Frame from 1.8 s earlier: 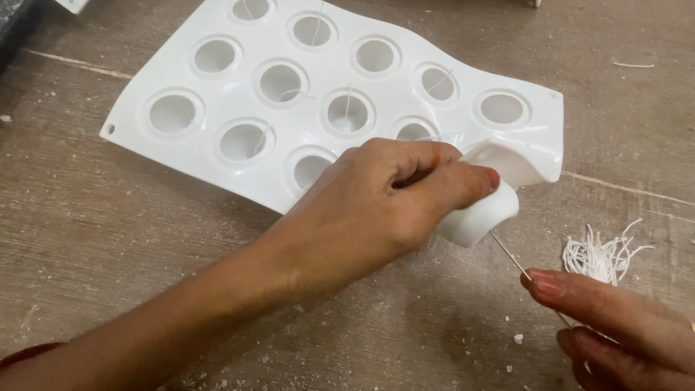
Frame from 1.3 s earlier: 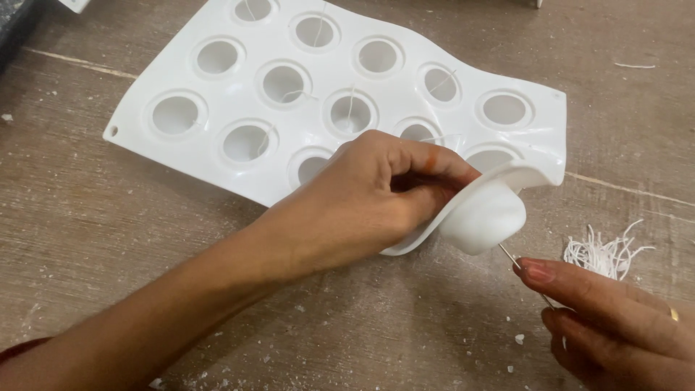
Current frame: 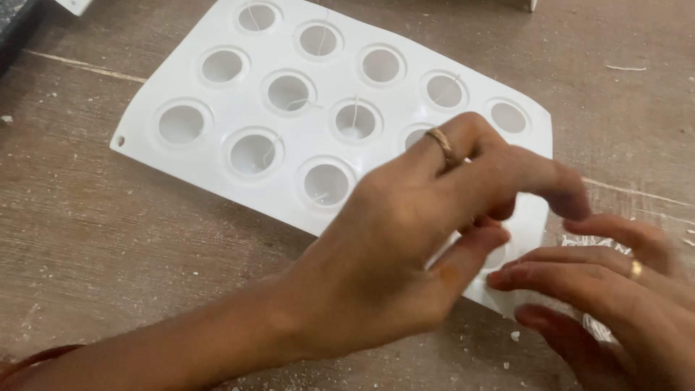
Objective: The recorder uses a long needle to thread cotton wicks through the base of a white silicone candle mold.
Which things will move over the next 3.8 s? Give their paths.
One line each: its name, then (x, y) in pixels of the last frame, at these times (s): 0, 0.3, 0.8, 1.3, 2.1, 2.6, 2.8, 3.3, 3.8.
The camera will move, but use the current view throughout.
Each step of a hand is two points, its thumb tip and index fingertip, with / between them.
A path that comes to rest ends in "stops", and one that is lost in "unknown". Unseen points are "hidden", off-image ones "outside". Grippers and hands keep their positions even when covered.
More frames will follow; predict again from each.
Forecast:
white silicone candle mold: (355, 121) (359, 126) (367, 124) (379, 128) (371, 128) stops
long metal needle: hidden hidden (581, 256) (607, 238) (620, 226) stops
left hand: (503, 234)/(561, 208) (552, 272)/(614, 274) (482, 294)/(526, 220) (493, 280)/(519, 222) (452, 247)/(459, 254) (491, 240)/(471, 228) (476, 249)/(460, 246) (453, 239)/(462, 225) (472, 235)/(460, 225)
right hand: (510, 322)/(509, 277) (506, 289)/(512, 252) (537, 263)/(520, 239) (598, 227)/(574, 221) (620, 210)/(588, 211) (614, 209)/(576, 217) (608, 209)/(571, 218) stops

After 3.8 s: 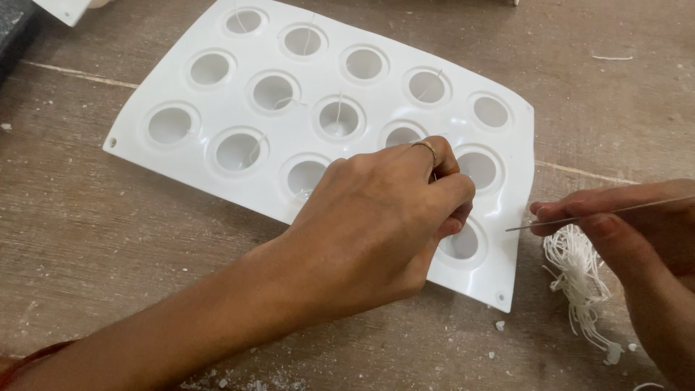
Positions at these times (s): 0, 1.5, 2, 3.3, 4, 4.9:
white silicone candle mold: (338, 119) (275, 65) (272, 61) (328, 98) stops
long metal needle: (602, 214) (523, 238) (625, 184) (586, 301) (490, 260) (487, 261)
left hand: (455, 225)/(444, 216) (183, 80)/(140, 27) (414, 184)/(408, 129) (590, 307)/(583, 295) (509, 227)/(533, 214) (507, 213)/(514, 209)
right hand: (588, 199)/(557, 210) (503, 275)/(483, 267) (625, 183)/(615, 183) (668, 177)/(672, 208) (625, 193)/(614, 183) (567, 235)/(566, 215)

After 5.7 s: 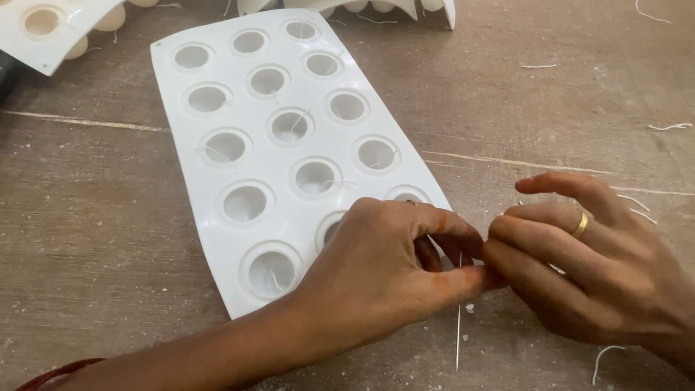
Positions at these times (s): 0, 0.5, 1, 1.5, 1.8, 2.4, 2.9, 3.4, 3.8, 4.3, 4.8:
long metal needle: (459, 299) (436, 296) (435, 296) (431, 287) (432, 285) (429, 290) (420, 312) (429, 299) hidden hidden hidden
short white cotton wick: hidden (488, 251) (484, 250) (481, 234) (483, 234) (480, 239) (483, 260) (472, 307) (464, 295) stops
left hand: (490, 279)/(473, 245) (478, 262)/(479, 250) (471, 257)/(476, 247) (471, 246)/(474, 238) (472, 243)/(475, 235) (471, 251)/(467, 246) (469, 271)/(474, 266) (485, 279)/(483, 263) (483, 276)/(486, 264) (480, 273)/(486, 262) (477, 273)/(483, 260)
right hand: (491, 281)/(486, 253) (505, 260)/(507, 230) (501, 291)/(492, 242) (553, 215)/(556, 191) (502, 276)/(488, 249) (535, 228)/(547, 209) (504, 278)/(497, 252) (507, 279)/(494, 255) (513, 257)/(516, 250) (504, 280)/(503, 245) (501, 271)/(499, 252)

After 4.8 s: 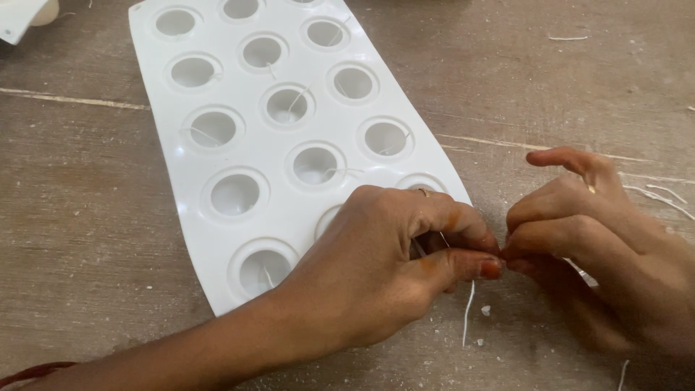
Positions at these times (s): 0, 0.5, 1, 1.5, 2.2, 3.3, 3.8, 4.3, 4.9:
long metal needle: hidden (427, 294) (443, 294) (448, 284) (462, 282) stops
short white cotton wick: (471, 295) (474, 289) (484, 284) (500, 271) (518, 257) (512, 256) (513, 255) (515, 244) (512, 242)
left hand: (488, 272)/(494, 257) (489, 270)/(492, 260) (500, 277)/(488, 270) (492, 245)/(481, 208) (496, 276)/(486, 241) (501, 276)/(484, 256) stops
right hand: (513, 267)/(512, 247) (528, 271)/(509, 226) (526, 275)/(507, 262) (598, 220)/(604, 217) (541, 236)/(523, 227) (529, 246)/(510, 238) (527, 241)/(514, 231) stops

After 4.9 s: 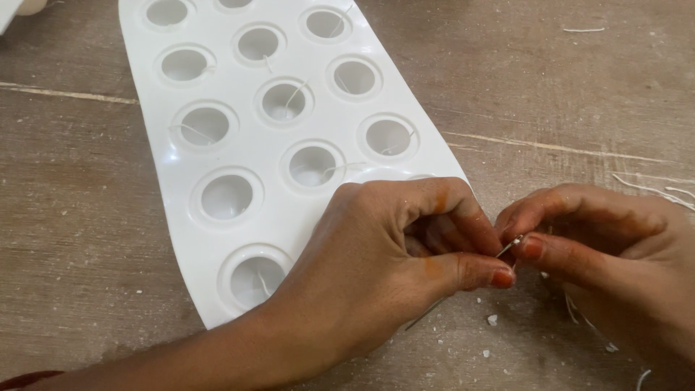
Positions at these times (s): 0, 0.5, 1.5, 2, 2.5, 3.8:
white silicone candle mold: (282, 102) (282, 102) (280, 99) (316, 100) (315, 102) (324, 113)
long metal needle: (466, 281) (478, 278) hidden hidden hidden (521, 258)
short white cotton wick: (263, 283) (263, 283) (342, 296) (380, 302) (375, 314) (390, 335)
short white cotton wick: (517, 243) (532, 235) hidden hidden hidden (576, 320)
left hand: (503, 276)/(490, 259) (501, 282)/(489, 267) (375, 318)/(323, 259) (394, 176)/(395, 199) (387, 148)/(406, 172) (409, 151)/(413, 203)

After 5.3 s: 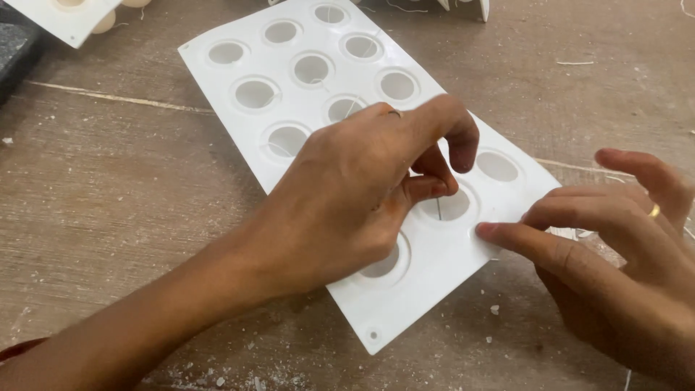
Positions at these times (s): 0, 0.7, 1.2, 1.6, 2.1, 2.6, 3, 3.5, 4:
white silicone candle mold: (347, 115) (358, 121) (353, 130) (358, 132) (356, 130) (356, 127) (356, 122) stops
long metal needle: (439, 203) (513, 208) (552, 210) (554, 216) (580, 180) (607, 162) (602, 165) (595, 175) (585, 179)
short white cotton wick: (494, 260) hidden hidden hidden hidden hidden hidden (450, 227) (460, 218)
left hand: (440, 187)/(460, 162) (517, 242)/(551, 222) (452, 300)/(495, 205) (452, 303)/(507, 205) (472, 319)/(494, 191) (462, 243)/(466, 230) (423, 226)/(411, 237) (439, 235)/(433, 223) (453, 236)/(452, 220)
right hand: (521, 255)/(494, 239) (502, 268)/(500, 240) (495, 252)/(483, 223) (532, 235)/(512, 226) (589, 179)/(565, 177) (630, 149)/(609, 154) (614, 157)/(583, 163) (606, 173)/(580, 171) (596, 180)/(571, 178)

